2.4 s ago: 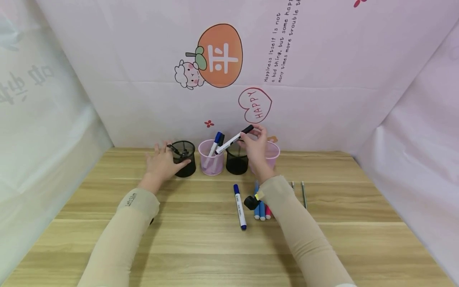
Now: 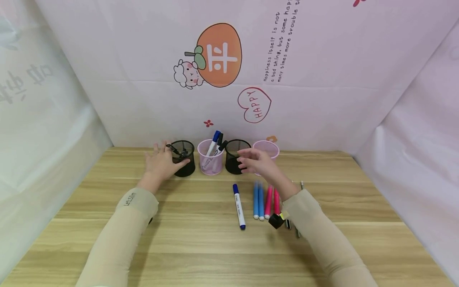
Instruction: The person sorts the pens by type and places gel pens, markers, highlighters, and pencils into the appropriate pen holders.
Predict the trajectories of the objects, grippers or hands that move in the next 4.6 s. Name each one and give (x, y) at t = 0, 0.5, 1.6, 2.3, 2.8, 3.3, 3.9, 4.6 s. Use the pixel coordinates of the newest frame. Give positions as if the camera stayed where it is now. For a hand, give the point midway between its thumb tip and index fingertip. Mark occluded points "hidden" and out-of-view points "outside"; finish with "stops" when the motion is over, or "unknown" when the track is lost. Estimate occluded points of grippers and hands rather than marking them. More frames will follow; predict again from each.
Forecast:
white marker with blue cap: (239, 206) (239, 206) (239, 206) (238, 206) (240, 204) (243, 190) (238, 169) (230, 138)
right hand: (244, 156) (244, 173) (238, 191) (236, 193) (238, 190) (241, 176) (241, 154) (243, 128)

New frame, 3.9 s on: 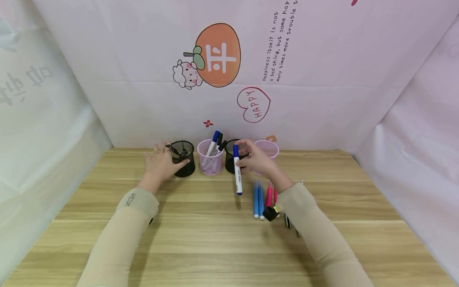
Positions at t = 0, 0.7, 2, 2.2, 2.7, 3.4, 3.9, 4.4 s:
white marker with blue cap: (237, 169) (230, 137) (213, 152) stops
right hand: (240, 154) (242, 127) (227, 136) (230, 134) (237, 135) (245, 153) (251, 166) (258, 174)

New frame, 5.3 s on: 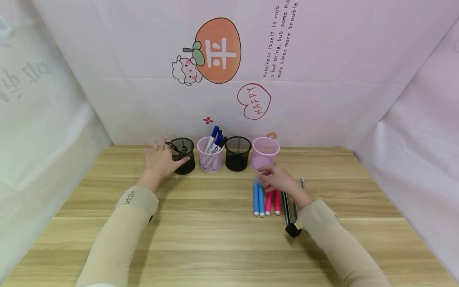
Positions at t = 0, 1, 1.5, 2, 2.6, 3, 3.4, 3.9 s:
blue highlighter: (261, 198) (257, 196) (257, 194) (259, 192) (265, 182) (264, 171) (263, 150) (262, 138)
right hand: (262, 174) (256, 180) (256, 180) (259, 175) (264, 163) (265, 151) (272, 132) (278, 124)

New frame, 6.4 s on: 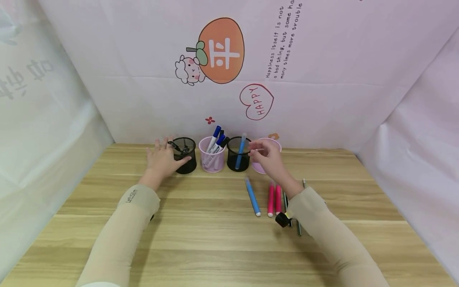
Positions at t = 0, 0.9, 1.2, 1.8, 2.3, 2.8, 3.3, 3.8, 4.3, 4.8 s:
blue highlighter: (253, 197) (253, 197) (253, 197) (253, 197) (252, 197) (254, 194) (254, 188) (255, 183) (253, 170) (250, 158)
right hand: (255, 149) (253, 168) (253, 171) (254, 181) (249, 186) (251, 183) (252, 176) (253, 171) (253, 155) (255, 143)

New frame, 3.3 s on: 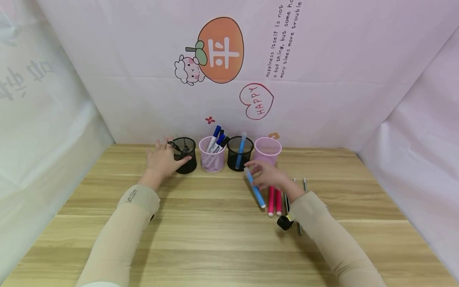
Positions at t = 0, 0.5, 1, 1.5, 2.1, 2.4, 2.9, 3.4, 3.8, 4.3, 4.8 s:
blue highlighter: (255, 188) (255, 183) (253, 169) (250, 157) (249, 147) (251, 143) (256, 136) (255, 140) (251, 144) (242, 150) (242, 150)
right hand: (252, 176) (253, 170) (254, 155) (255, 143) (257, 134) (262, 130) (271, 126) (270, 128) (265, 131) (262, 134) (260, 136)

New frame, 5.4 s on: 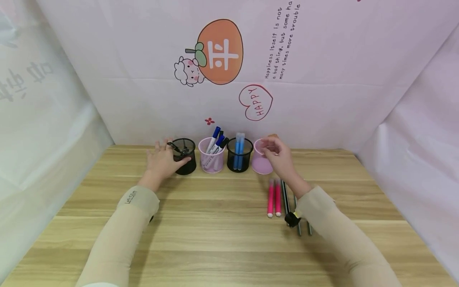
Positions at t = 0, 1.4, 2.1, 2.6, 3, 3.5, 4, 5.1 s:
pink highlighter: (278, 198) (278, 198) (278, 198) (275, 198) (275, 198) (273, 196) (273, 196) (269, 188)
right hand: (267, 145) (279, 173) (281, 176) (278, 180) (275, 184) (272, 184) (271, 183) (269, 170)

